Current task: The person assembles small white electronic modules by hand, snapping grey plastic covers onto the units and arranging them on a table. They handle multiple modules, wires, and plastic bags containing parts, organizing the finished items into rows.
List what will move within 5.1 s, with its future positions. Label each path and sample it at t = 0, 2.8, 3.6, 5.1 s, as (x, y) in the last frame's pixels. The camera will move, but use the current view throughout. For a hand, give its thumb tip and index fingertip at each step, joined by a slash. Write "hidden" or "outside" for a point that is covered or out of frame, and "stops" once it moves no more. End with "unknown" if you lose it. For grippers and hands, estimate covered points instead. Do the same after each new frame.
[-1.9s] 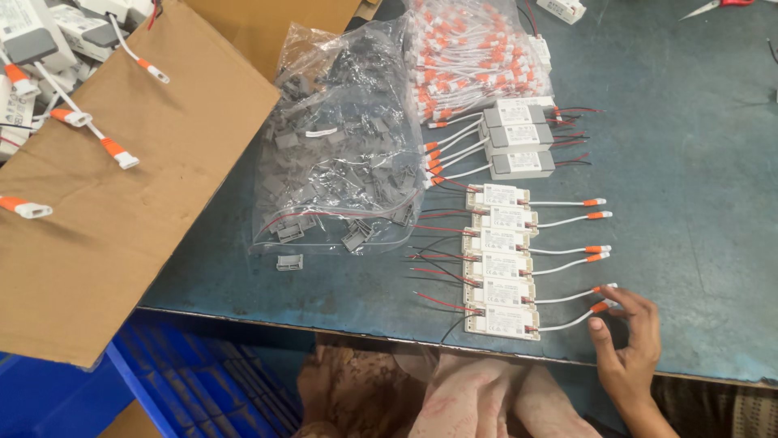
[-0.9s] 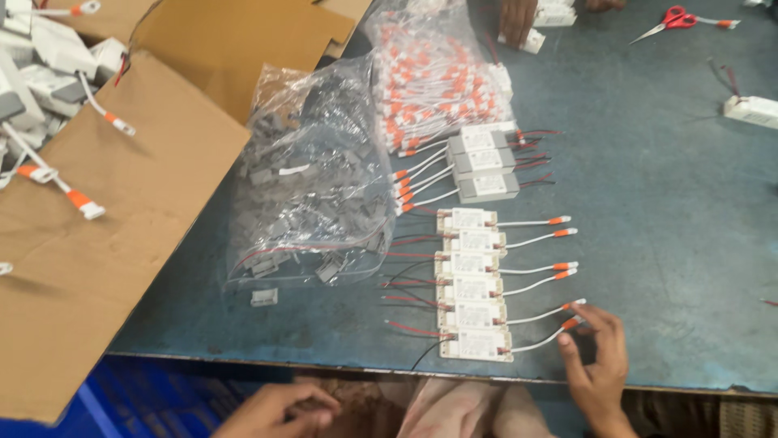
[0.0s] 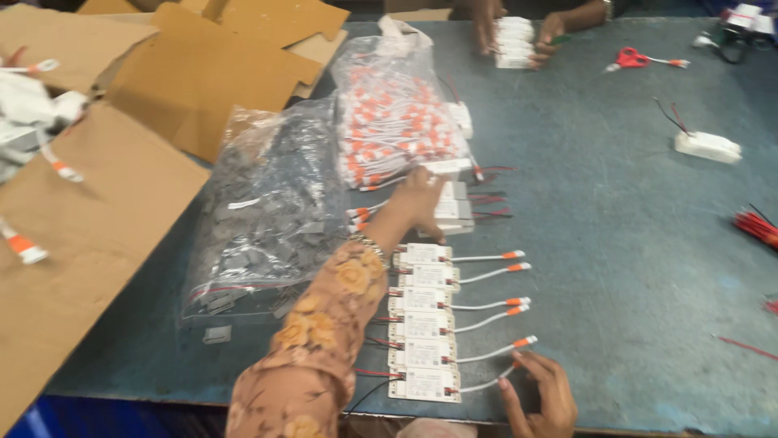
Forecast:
bunch of white modules with grey covers: (450, 207) outside (19, 65) outside
single white module with grey covers: (446, 168) (446, 168) (446, 168) outside
left hand: (439, 244)/(443, 176) outside (84, 81)/(21, 46) (192, 23)/outside

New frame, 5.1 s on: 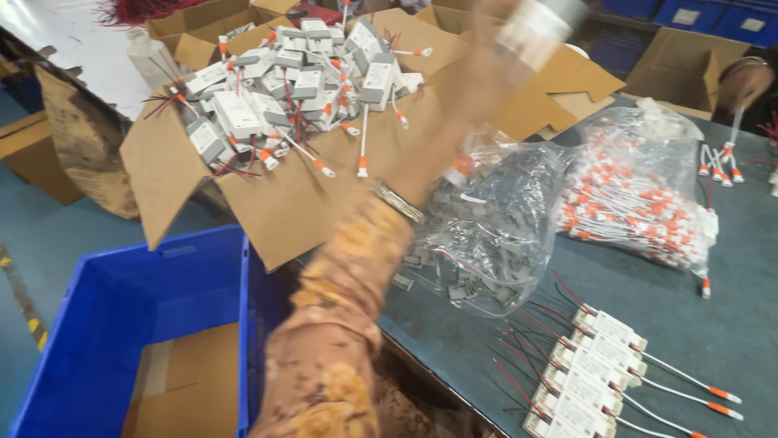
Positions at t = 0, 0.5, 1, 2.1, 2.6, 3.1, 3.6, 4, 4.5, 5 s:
single white module with grey covers: (539, 30) (266, 16) hidden hidden hidden hidden hidden hidden hidden hidden
handful of grey plastic covers: hidden hidden hidden hidden (481, 220) (473, 328) outside (655, 317) (625, 312) (625, 312)
grey plastic cover: hidden hidden hidden hidden hidden hidden hidden hidden (658, 287) outside
left hand: (518, 59)/(500, 34) (291, 32)/(250, 8) (346, 28)/(335, 23) (520, 290)/(517, 254) (491, 226)/(489, 221) (464, 305)/(475, 304) outside (674, 316)/(674, 316) (657, 295)/(661, 291) outside

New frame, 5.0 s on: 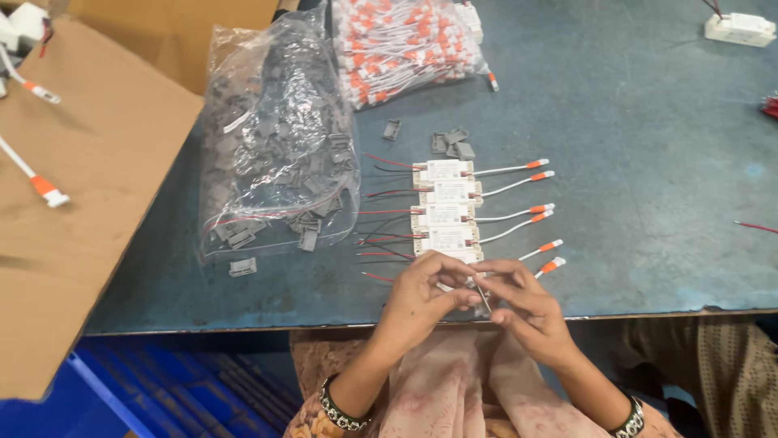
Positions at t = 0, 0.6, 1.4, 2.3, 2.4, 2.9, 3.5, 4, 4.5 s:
white wired module: (454, 287) (460, 288) (464, 300) (474, 299) (474, 302) (476, 297) (478, 299) (477, 299) (490, 275)
grey plastic cover: (479, 293) (484, 289) (472, 283) (480, 272) stops
grey plastic cover: hidden hidden hidden hidden hidden hidden hidden (464, 145) (450, 133)
left hand: (472, 294)/(468, 275) (450, 310)/(447, 279) (461, 320)/(461, 301) (469, 320)/(459, 292) (472, 322)/(460, 294) (471, 319)/(458, 289) (474, 319)/(461, 294) (474, 161)/(461, 141) (453, 152)/(443, 131)
right hand: (491, 314)/(477, 279) (499, 311)/(497, 270) (502, 312)/(486, 277) (519, 264)/(525, 273) (504, 243)/(509, 273) (630, 281)/(621, 332) (554, 254)/(549, 299) (510, 250)/(505, 286) (513, 215)/(506, 246)

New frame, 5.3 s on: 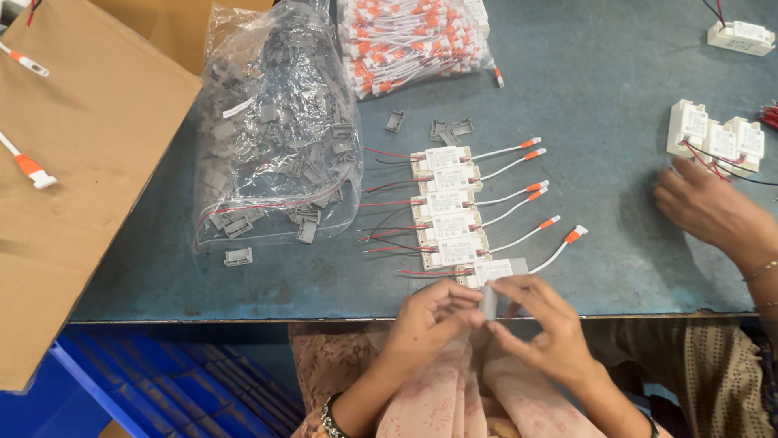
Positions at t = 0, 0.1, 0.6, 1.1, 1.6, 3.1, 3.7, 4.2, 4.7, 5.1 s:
white wired module: (491, 271) (491, 271) (496, 283) (507, 296) (510, 295) (525, 299) (617, 264) stops
grey plastic cover: (489, 303) (491, 296) (501, 285) (498, 298) (497, 297) (590, 254) stops
grey plastic cover: (395, 122) (395, 122) (395, 122) (395, 122) (395, 122) (395, 122) (395, 122) (436, 179) (488, 251) (491, 274)
left hand: (478, 316)/(476, 299) (471, 309)/(473, 294) (459, 294)/(460, 287) (470, 303)/(467, 295) (468, 302)/(464, 296) (471, 306)/(457, 299) (456, 263)/(446, 255) (408, 118)/(409, 109) (479, 269)/(476, 249) (466, 279)/(462, 262)
right hand: (492, 325)/(494, 283) (499, 314)/(496, 273) (510, 306)/(503, 268) (510, 310)/(490, 278) (507, 311)/(490, 280) (589, 265)/(570, 314) (554, 228)/(553, 266) (578, 207)/(566, 239) (487, 281)/(495, 229) (489, 291)/(495, 250)

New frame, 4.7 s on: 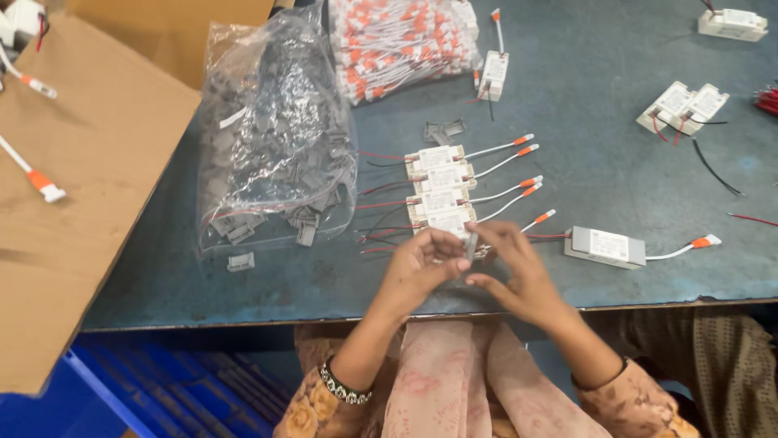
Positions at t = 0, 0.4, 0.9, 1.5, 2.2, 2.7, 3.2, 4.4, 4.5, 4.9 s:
white wired module: (452, 249) (454, 248) (457, 272) (457, 275) (459, 275) (476, 268) (478, 270) (467, 270) stops
grey plastic cover: (470, 245) (474, 267) (441, 275) (415, 278) (420, 274) hidden hidden (435, 281) stops
grey plastic cover: hidden hidden hidden hidden hidden hidden hidden (469, 133) (453, 239) (488, 297)
left hand: (465, 263)/(462, 244) (454, 274)/(449, 258) (428, 295)/(426, 276) (408, 283)/(407, 278) (411, 285)/(407, 277) (412, 288)/(399, 267) (413, 292)/(401, 273) (404, 290)/(396, 277) (415, 291)/(406, 267) (474, 300)/(475, 272)
right hand: (473, 275)/(478, 223) (476, 285)/(480, 244) (452, 297)/(443, 259) (432, 294)/(420, 262) (425, 292)/(426, 256) (426, 223)/(432, 263) (446, 245)/(448, 275) (469, 141)/(469, 134) (468, 234)/(465, 222) (495, 292)/(491, 283)

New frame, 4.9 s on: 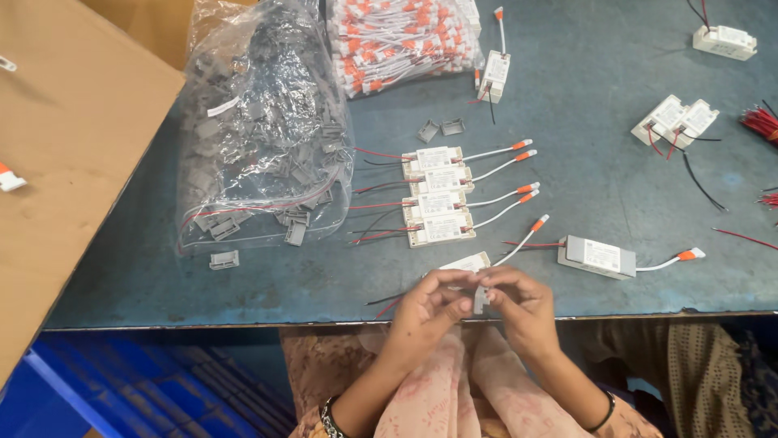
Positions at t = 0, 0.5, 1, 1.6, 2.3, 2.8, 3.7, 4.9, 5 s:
white wired module: (462, 265) (462, 265) (462, 265) (462, 270) (460, 272) (460, 277) (456, 278) (624, 259) (624, 259)
grey plastic cover: (481, 298) (479, 312) (481, 313) (487, 259) (485, 262) (485, 268) hidden hidden hidden
left hand: (469, 302)/(469, 273) (462, 310)/(463, 290) (474, 309)/(465, 265) (458, 294)/(448, 256) (459, 296)/(449, 257) (459, 300)/(451, 261) (450, 298)/(436, 263) (436, 274)/(433, 224) (431, 281)/(431, 238)
right hand: (487, 293)/(484, 283) (510, 306)/(491, 283) (494, 331)/(486, 300) (492, 274)/(480, 239) (493, 277)/(477, 248) (494, 219)/(490, 240) (450, 290)/(448, 263) (481, 150)/(469, 137) (461, 141)/(448, 123)

